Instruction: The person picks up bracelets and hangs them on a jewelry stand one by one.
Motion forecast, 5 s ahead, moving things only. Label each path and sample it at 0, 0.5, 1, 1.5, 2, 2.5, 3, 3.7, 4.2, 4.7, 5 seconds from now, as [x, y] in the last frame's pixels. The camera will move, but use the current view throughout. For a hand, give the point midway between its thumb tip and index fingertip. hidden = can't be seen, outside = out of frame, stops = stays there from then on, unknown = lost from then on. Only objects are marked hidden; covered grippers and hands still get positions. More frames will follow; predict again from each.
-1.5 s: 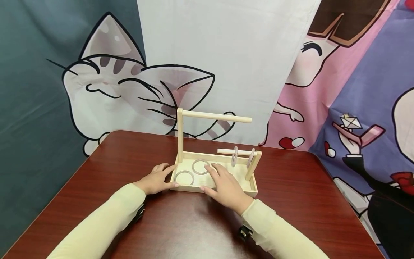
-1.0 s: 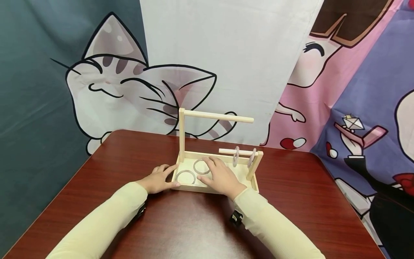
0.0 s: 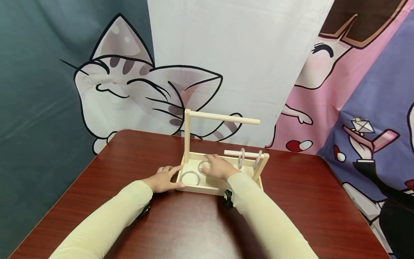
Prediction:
pale pink bangle bracelet: [206, 168] [206, 168] [206, 168] [205, 169] [205, 170] [206, 171] [206, 171] [203, 162] [202, 160] [201, 158] [201, 155]
right hand: [201, 163] [202, 165] [203, 167] [203, 170] [204, 176] [205, 178] [205, 177] [202, 163] [199, 162] [198, 160] [199, 158]

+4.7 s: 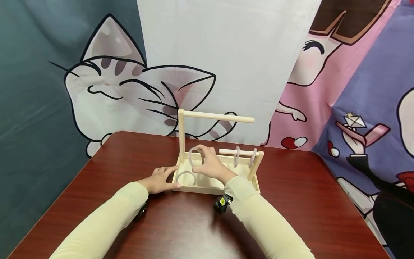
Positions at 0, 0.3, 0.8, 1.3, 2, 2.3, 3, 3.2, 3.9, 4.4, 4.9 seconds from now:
pale pink bangle bracelet: [196, 158] [196, 155] [203, 148] [213, 144] [226, 138] [232, 135] [244, 130] [248, 129] [253, 122] [251, 123] [247, 124]
right hand: [193, 160] [193, 157] [199, 148] [210, 143] [223, 139] [230, 136] [242, 130] [246, 128] [253, 120] [251, 119] [246, 119]

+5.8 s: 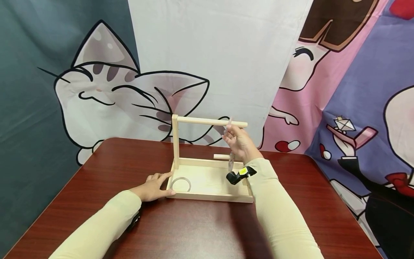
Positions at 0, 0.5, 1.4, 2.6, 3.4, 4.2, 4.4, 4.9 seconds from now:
pale pink bangle bracelet: [228, 128] [219, 128] [203, 126] [186, 126] stops
right hand: [228, 125] [219, 125] [201, 124] [184, 124] [180, 124] stops

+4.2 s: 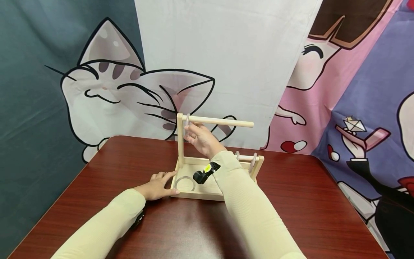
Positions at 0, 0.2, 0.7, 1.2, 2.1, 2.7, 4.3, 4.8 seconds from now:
right hand: [185, 123] [185, 123] [185, 125] [188, 134] [187, 158] [185, 170] [183, 181] [183, 181]

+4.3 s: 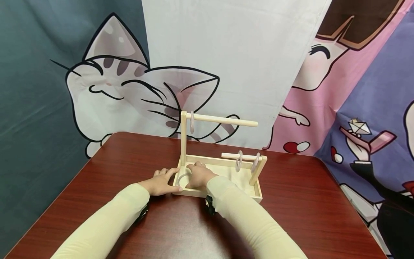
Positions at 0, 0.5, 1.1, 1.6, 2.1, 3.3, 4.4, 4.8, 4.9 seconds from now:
pale pink bangle bracelet: [187, 181] [188, 180] [189, 180] [189, 179] [189, 179] [190, 166] [192, 161] [196, 157] [198, 155]
right hand: [185, 179] [185, 179] [187, 185] [188, 185] [188, 184] [187, 168] [189, 162] [193, 157] [195, 155]

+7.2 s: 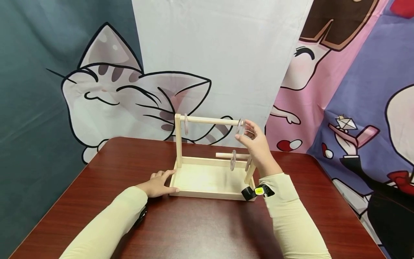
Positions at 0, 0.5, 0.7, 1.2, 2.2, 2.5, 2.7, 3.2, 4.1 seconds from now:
pale pink bangle bracelet: [241, 129] [248, 125] [249, 124] [247, 126] [237, 127] [233, 127] [230, 127] [225, 127] [216, 126]
right hand: [241, 128] [248, 124] [250, 123] [249, 123] [237, 125] [234, 125] [231, 126] [224, 125] [215, 125]

